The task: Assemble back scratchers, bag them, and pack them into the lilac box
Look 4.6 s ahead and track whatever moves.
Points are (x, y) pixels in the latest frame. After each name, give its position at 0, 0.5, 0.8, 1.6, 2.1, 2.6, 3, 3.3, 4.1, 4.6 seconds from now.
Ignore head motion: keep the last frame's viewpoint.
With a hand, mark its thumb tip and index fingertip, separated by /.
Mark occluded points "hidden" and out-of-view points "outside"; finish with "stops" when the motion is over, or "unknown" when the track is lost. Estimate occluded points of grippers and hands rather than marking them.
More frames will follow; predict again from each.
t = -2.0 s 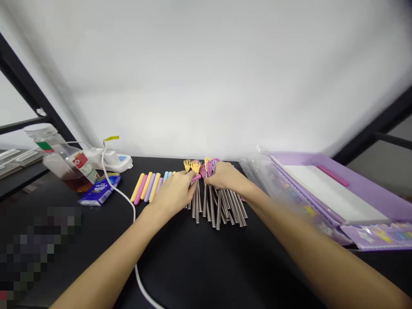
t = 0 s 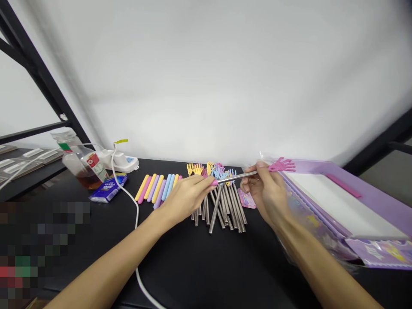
metal rod with pink claw: (253, 173) (259, 170) (259, 169) (250, 175) (247, 180) (245, 184) (247, 183) (247, 176) (258, 185) (247, 178)
pink handle grip: (212, 184) (216, 180) (211, 174) (204, 175) (203, 180) (203, 184) (205, 187) (211, 182) (212, 191) (215, 186)
left hand: (214, 187)/(217, 183) (216, 186)/(219, 179) (204, 180)/(208, 173) (201, 181)/(204, 173) (208, 184)/(208, 183) (210, 186)/(210, 190) (216, 186)/(212, 196) (216, 186)/(217, 179) (226, 192)/(228, 192) (221, 187)/(222, 183)
right hand: (258, 159)/(250, 172) (265, 155)/(256, 168) (269, 154)/(268, 165) (255, 164)/(270, 174) (253, 172)/(269, 178) (249, 173)/(265, 180) (250, 169)/(265, 176) (251, 161)/(257, 166) (245, 169)/(252, 194) (241, 164)/(249, 181)

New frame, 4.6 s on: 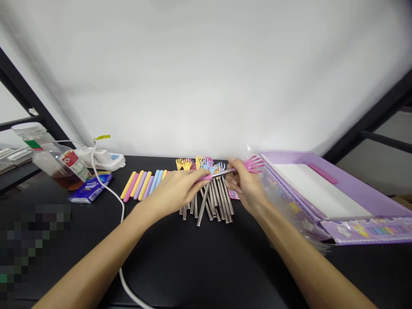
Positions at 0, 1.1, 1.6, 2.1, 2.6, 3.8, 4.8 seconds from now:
metal rod with pink claw: (233, 170) (249, 155) (251, 158) (246, 158) (227, 159) (221, 163) (224, 166)
pink handle grip: (202, 179) (143, 164) (146, 168) (140, 163) (125, 154) (130, 170) hidden
left hand: (207, 181)/(209, 176) (178, 162)/(179, 163) (180, 165)/(186, 165) (174, 162)/(179, 165) (188, 161)/(201, 153) (193, 165)/(198, 163) (209, 172)/(206, 171)
right hand: (227, 157)/(235, 174) (280, 142)/(274, 152) (280, 139)/(262, 155) (290, 139)/(266, 156) (288, 147)/(270, 159) (273, 147)/(253, 161) (225, 157)/(209, 159)

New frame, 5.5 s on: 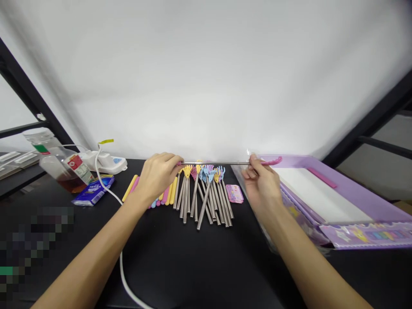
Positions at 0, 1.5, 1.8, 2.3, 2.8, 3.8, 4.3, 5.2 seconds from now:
metal rod with pink claw: (225, 163) (222, 166) (240, 160) (229, 167) (228, 164) (217, 166) (233, 166) (219, 163)
pink handle grip: (148, 165) (131, 180) (143, 159) (147, 162) (151, 165) (125, 171) (183, 165) (197, 176)
left hand: (185, 164)/(184, 163) (202, 170)/(205, 163) (182, 160)/(183, 158) (212, 172)/(213, 168) (195, 165)/(202, 161) (200, 166)/(207, 164) (204, 170)/(204, 169) (200, 175)/(204, 171)
right hand: (246, 155)/(255, 164) (263, 148)/(247, 162) (304, 148)/(284, 160) (231, 158)/(222, 177) (270, 147)/(253, 160) (266, 151)/(246, 161) (241, 154)/(226, 163) (256, 178)/(260, 171)

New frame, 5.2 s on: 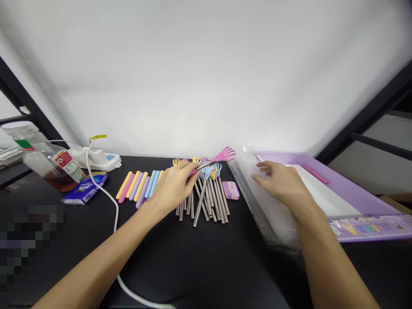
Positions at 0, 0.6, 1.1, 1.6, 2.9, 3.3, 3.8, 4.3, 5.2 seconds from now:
metal rod with pink claw: (216, 159) (216, 147) (207, 152) (199, 160) (195, 171) (177, 163) (171, 151) (176, 151) (198, 200)
pink handle grip: (193, 173) (203, 172) (202, 193) (235, 177) (222, 181) (210, 180) (195, 176) (201, 185) (200, 255)
clear plastic bag: (254, 193) (254, 176) (221, 190) (182, 172) (183, 170) (183, 165) (183, 163) (185, 162) (207, 245)
left hand: (197, 172)/(200, 168) (211, 168)/(214, 177) (200, 158)/(217, 164) (191, 164)/(178, 147) (200, 165)/(193, 152) (196, 164)/(189, 149) (200, 168)/(198, 153) (209, 182)/(202, 172) (207, 191)/(204, 171)
right hand: (252, 174)/(255, 167) (250, 165)/(245, 163) (202, 184)/(202, 186) (225, 178)/(222, 174) (219, 182)/(227, 182) (222, 194)/(228, 187) (226, 190)/(217, 185) (210, 190)/(217, 177) (231, 196)/(229, 185)

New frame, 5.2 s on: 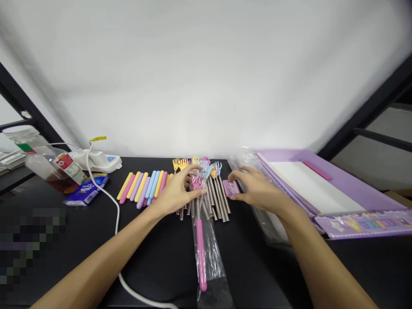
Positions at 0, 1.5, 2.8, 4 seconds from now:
metal rod with pink claw: (198, 199) (195, 206) (200, 214) (203, 210)
pink handle grip: (201, 254) (199, 267) (201, 272) (199, 269)
small pink label card: (230, 187) (216, 176) (204, 172) (204, 173)
left hand: (207, 190)/(204, 170) (196, 172)/(195, 165) (201, 167)/(198, 168) (210, 183)/(198, 162)
right hand: (232, 195)/(230, 183) (220, 181)/(216, 174) (213, 172)/(209, 172) (212, 173)/(215, 170)

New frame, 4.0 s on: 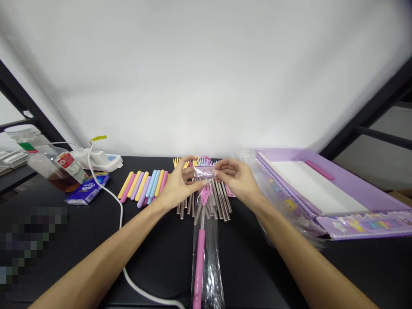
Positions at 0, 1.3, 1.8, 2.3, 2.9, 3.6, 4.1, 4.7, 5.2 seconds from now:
metal rod with pink claw: (203, 209) (298, 149) (280, 165) (281, 168) hidden hidden hidden hidden hidden
pink handle grip: (200, 268) (329, 197) hidden hidden hidden hidden hidden hidden hidden
clear plastic bag: (207, 240) (311, 171) (284, 181) (284, 183) hidden hidden hidden hidden hidden
small pink label card: (204, 173) (287, 115) (277, 153) (276, 156) hidden hidden hidden hidden hidden
metal rod with blue claw: hidden hidden hidden hidden (204, 195) (204, 195) (205, 193) (211, 171) (209, 169)
left hand: (210, 183)/(198, 161) (291, 133)/(275, 122) (269, 170)/(278, 167) (264, 170)/(275, 167) (239, 147)/(245, 150) (205, 190)/(201, 197) (207, 190)/(202, 199) (174, 164)/(170, 174) (162, 177)/(162, 174)
right hand: (213, 173)/(216, 169) (314, 161)/(308, 144) (291, 188)/(274, 176) (289, 191)/(278, 178) (263, 137)/(258, 136) (219, 171)/(221, 173) (215, 172)/(217, 174) (214, 160)/(215, 168) (215, 160)/(214, 166)

